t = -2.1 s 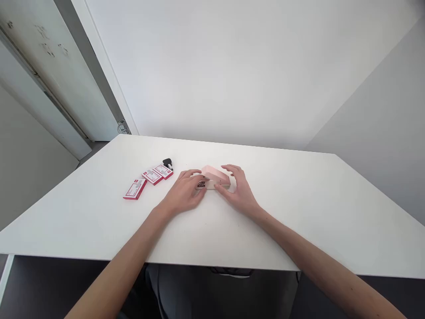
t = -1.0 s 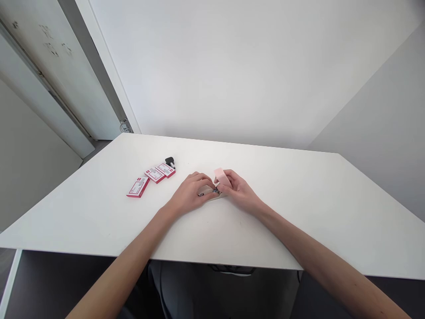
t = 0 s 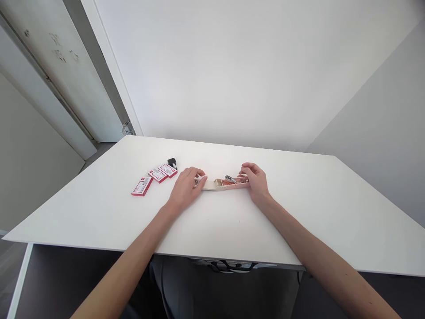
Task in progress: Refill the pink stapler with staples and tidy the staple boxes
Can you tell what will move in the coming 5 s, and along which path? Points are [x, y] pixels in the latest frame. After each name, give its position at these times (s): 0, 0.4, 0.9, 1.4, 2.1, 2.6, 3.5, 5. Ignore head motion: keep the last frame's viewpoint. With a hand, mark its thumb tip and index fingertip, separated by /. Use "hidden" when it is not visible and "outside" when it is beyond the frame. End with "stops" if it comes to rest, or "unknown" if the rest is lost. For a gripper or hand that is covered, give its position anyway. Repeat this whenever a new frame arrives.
red and white staple box: [142, 185] [142, 185] [144, 188] [194, 205] [193, 206] [195, 205] [202, 199] [176, 195]
left hand: [205, 177]/[204, 178] [175, 179]/[172, 172] [150, 193]/[137, 184] [196, 213]/[185, 193] [198, 212]/[190, 196] [196, 210]/[192, 197] [187, 205]/[194, 197] [172, 193]/[171, 190]
right hand: [242, 168]/[243, 167] [244, 169]/[245, 168] [244, 174]/[243, 172] [220, 201]/[216, 199] [210, 209]/[204, 208] [209, 207]/[201, 205] [216, 196]/[213, 200] [207, 211]/[204, 204]

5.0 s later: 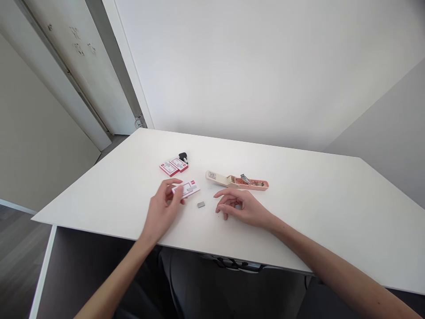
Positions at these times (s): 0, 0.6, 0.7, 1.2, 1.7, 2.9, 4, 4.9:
pink stapler: [237, 182] [237, 182] [237, 182] [237, 182] [237, 182] [232, 179] [230, 179] [228, 171]
red and white staple box: [187, 189] [157, 179] [156, 174] [159, 171] stops
silver strip of staples: [201, 205] [201, 205] [201, 205] [201, 206] hidden [237, 176] [236, 174] hidden
left hand: [183, 186]/[182, 184] [161, 189]/[156, 183] [164, 190]/[158, 181] [169, 191]/[166, 180] [189, 193]/[193, 186] [204, 188]/[216, 182] [203, 189]/[213, 181] [200, 186]/[208, 178]
right hand: [219, 208]/[215, 200] [218, 209]/[215, 207] [219, 209]/[215, 208] [210, 231]/[197, 210] [209, 220]/[202, 216] [241, 177]/[233, 177] [243, 175]/[236, 176] [249, 165]/[249, 157]

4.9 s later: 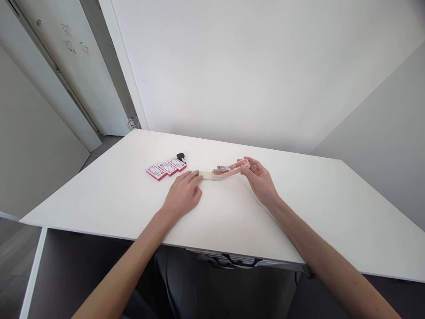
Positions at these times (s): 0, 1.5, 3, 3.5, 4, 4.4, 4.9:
pink stapler: [223, 172] [224, 181] [223, 178] [224, 177] [222, 183] [225, 187] [227, 186]
red and white staple box: [178, 164] [178, 164] [181, 165] [193, 172] [207, 182] [213, 191] [214, 192]
left hand: [197, 186]/[204, 178] [196, 186]/[205, 175] [191, 180]/[190, 168] [198, 184]/[201, 175] [206, 195]/[215, 186] [206, 196]/[218, 190] [189, 181]/[186, 169]
right hand: [243, 165]/[243, 158] [223, 184]/[222, 174] [227, 186]/[222, 165] [227, 185]/[223, 165] [224, 189]/[221, 167] [223, 191]/[220, 173] [227, 188]/[223, 173]

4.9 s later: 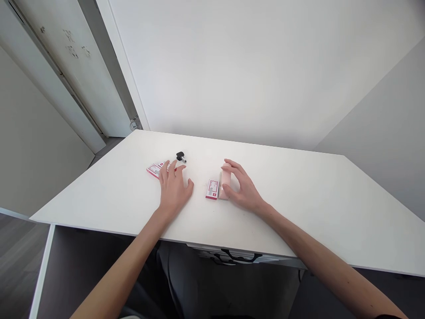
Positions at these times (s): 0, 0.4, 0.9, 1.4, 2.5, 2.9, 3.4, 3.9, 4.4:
red and white staple box: [154, 170] [155, 170] [165, 177] [177, 182] [206, 182] [210, 186] [215, 191] stops
red and white staple box: [164, 166] [169, 167] [181, 174] [188, 183] [219, 182] [222, 176] [219, 179] stops
left hand: [188, 179]/[186, 168] [189, 179]/[187, 172] [194, 190]/[193, 176] [193, 188]/[185, 169] [220, 196]/[217, 167] [236, 196]/[231, 155] [217, 162]/[217, 158] [215, 162]/[216, 161] [218, 194]/[213, 164]

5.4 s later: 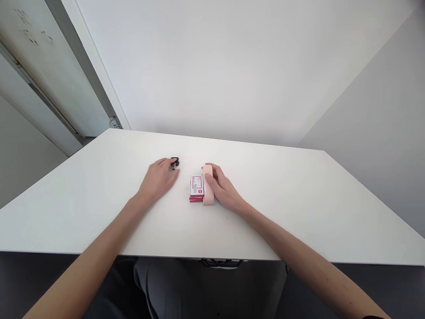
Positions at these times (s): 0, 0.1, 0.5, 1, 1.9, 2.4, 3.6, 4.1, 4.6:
pink stapler: [208, 184] [208, 184] [208, 184] [207, 185] [207, 201] [207, 202] [217, 181] [254, 176] [298, 171]
red and white staple box: [196, 198] [196, 198] [196, 198] [196, 198] [194, 201] [195, 207] hidden hidden hidden
red and white staple box: [197, 185] [197, 185] [197, 185] [197, 185] [193, 197] hidden hidden hidden hidden
black-headed keys: [175, 162] [183, 164] [192, 171] [196, 173] hidden hidden hidden hidden hidden
left hand: [179, 170]/[178, 162] [183, 172]/[184, 164] [187, 170]/[195, 168] [191, 175]/[199, 169] [155, 192]/[162, 180] stops
right hand: [208, 173]/[204, 166] [207, 173]/[205, 165] [207, 173]/[204, 165] [207, 174]/[203, 166] [181, 185]/[186, 181] [179, 206]/[201, 202] [205, 203]/[204, 204] [234, 192]/[236, 193] [276, 184]/[280, 186]

